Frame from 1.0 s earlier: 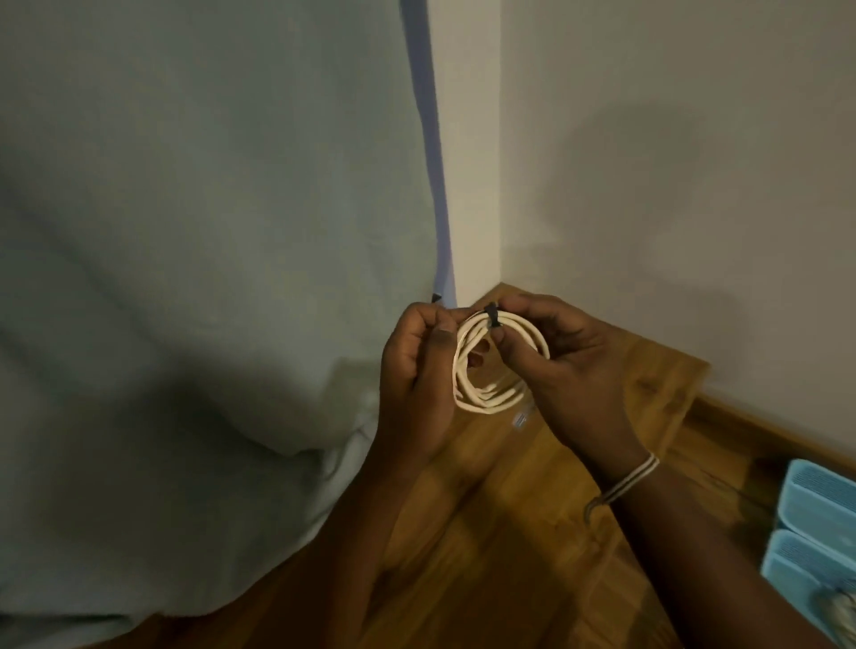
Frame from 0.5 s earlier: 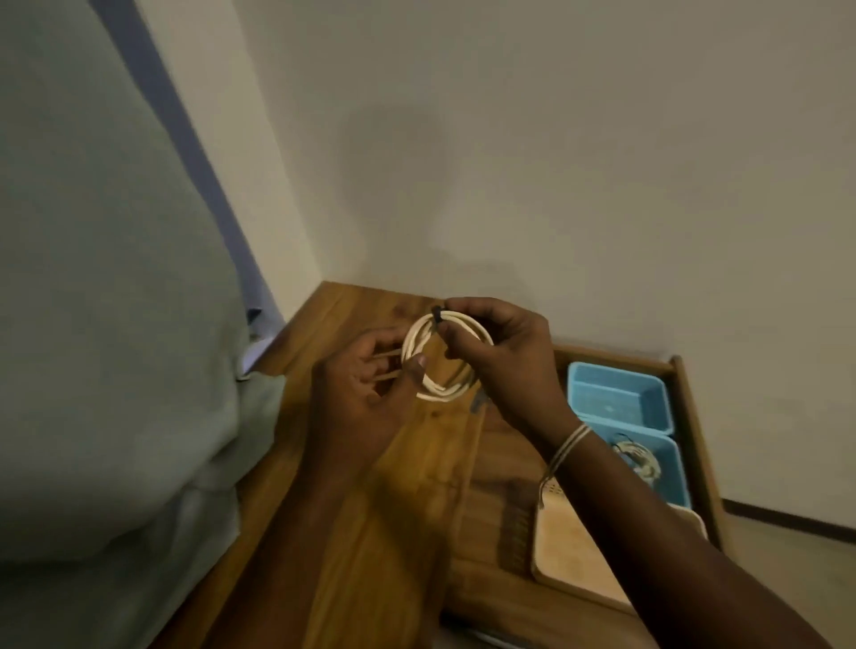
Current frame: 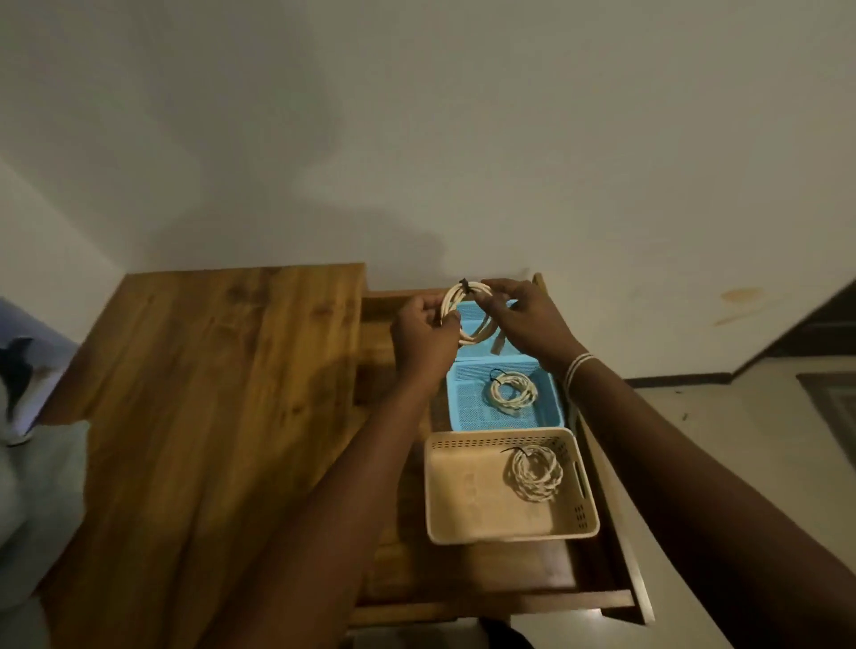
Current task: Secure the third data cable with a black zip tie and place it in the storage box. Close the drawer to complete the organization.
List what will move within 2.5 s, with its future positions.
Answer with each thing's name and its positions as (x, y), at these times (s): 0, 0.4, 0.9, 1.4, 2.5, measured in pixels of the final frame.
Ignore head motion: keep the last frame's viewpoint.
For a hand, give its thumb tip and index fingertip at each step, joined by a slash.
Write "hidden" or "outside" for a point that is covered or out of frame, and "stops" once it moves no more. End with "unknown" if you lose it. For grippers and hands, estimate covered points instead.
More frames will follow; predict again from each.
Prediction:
coiled white cable with black zip tie: (468, 313) (496, 330) (504, 325) stops
wooden drawer: (488, 448) (488, 448) (488, 448) (488, 448) (421, 435)
left hand: (457, 313)/(447, 300) (487, 330)/(488, 323) (498, 326)/(493, 330) (413, 334)/(410, 329) (328, 427)/(325, 403)
right hand: (477, 293)/(474, 289) (506, 324)/(512, 331) (512, 329)/(512, 333) (577, 337)/(578, 334) (475, 453)/(469, 452)

